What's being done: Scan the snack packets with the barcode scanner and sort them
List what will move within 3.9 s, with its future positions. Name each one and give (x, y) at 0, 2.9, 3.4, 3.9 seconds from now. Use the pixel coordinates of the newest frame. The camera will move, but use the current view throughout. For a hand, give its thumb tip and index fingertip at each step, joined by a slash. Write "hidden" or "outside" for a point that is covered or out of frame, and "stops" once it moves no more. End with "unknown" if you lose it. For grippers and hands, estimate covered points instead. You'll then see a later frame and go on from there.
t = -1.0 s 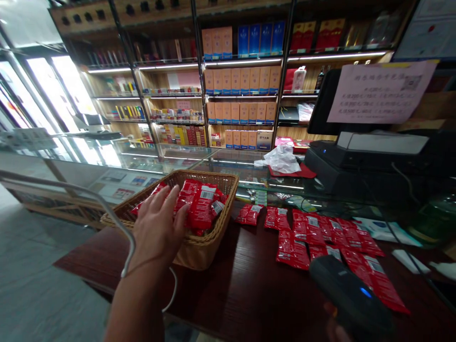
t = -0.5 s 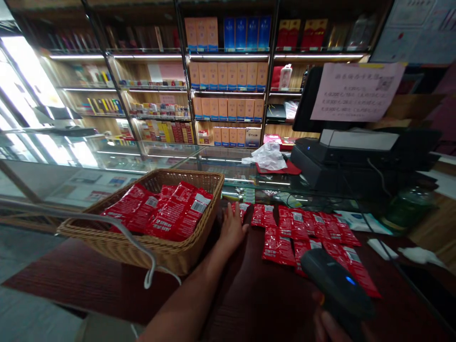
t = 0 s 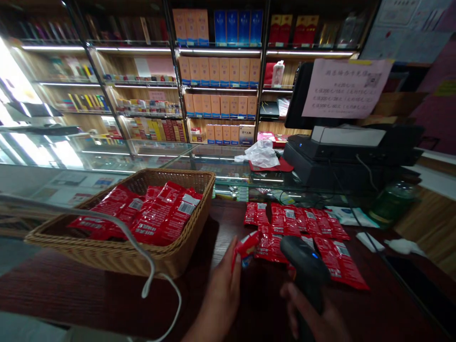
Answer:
red snack packet: (246, 247) (127, 207) stops
red snack packet: (270, 245) (270, 245) (270, 245) (260, 252)
left hand: (237, 257)/(238, 236) (95, 214)/(95, 205) (260, 247)/(259, 237) (253, 246)/(247, 255)

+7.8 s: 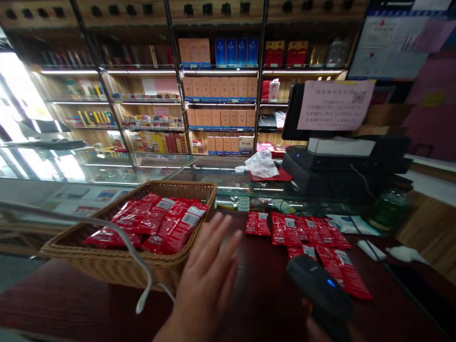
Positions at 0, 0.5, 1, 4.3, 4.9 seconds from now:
red snack packet: (258, 224) (258, 222) (260, 284) (101, 218) (101, 218)
left hand: (226, 251)/(235, 226) (253, 215)/(248, 213) (252, 273)/(251, 267) (142, 217)/(132, 192) (281, 225)/(275, 221)

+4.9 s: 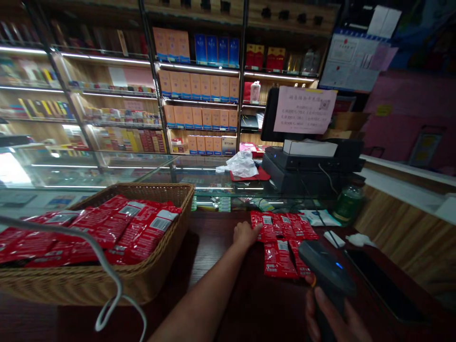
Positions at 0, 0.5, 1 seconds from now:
black handheld barcode scanner: hidden (307, 259) (285, 246)
red snack packet: (264, 226) (248, 246) (246, 299)
left hand: (258, 224)/(253, 221) (241, 241)/(237, 246) (235, 305)/(234, 292)

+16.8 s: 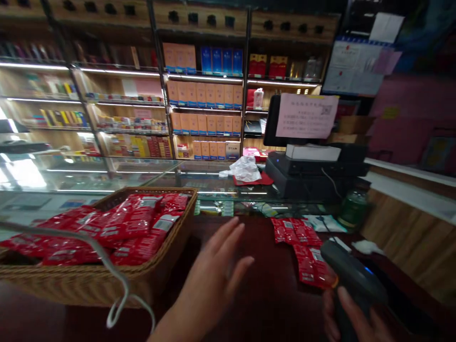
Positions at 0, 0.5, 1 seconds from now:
red snack packet: (284, 231) (285, 229) (258, 268)
left hand: (239, 254)/(239, 225) (284, 220)/(282, 221) (244, 248)/(244, 259)

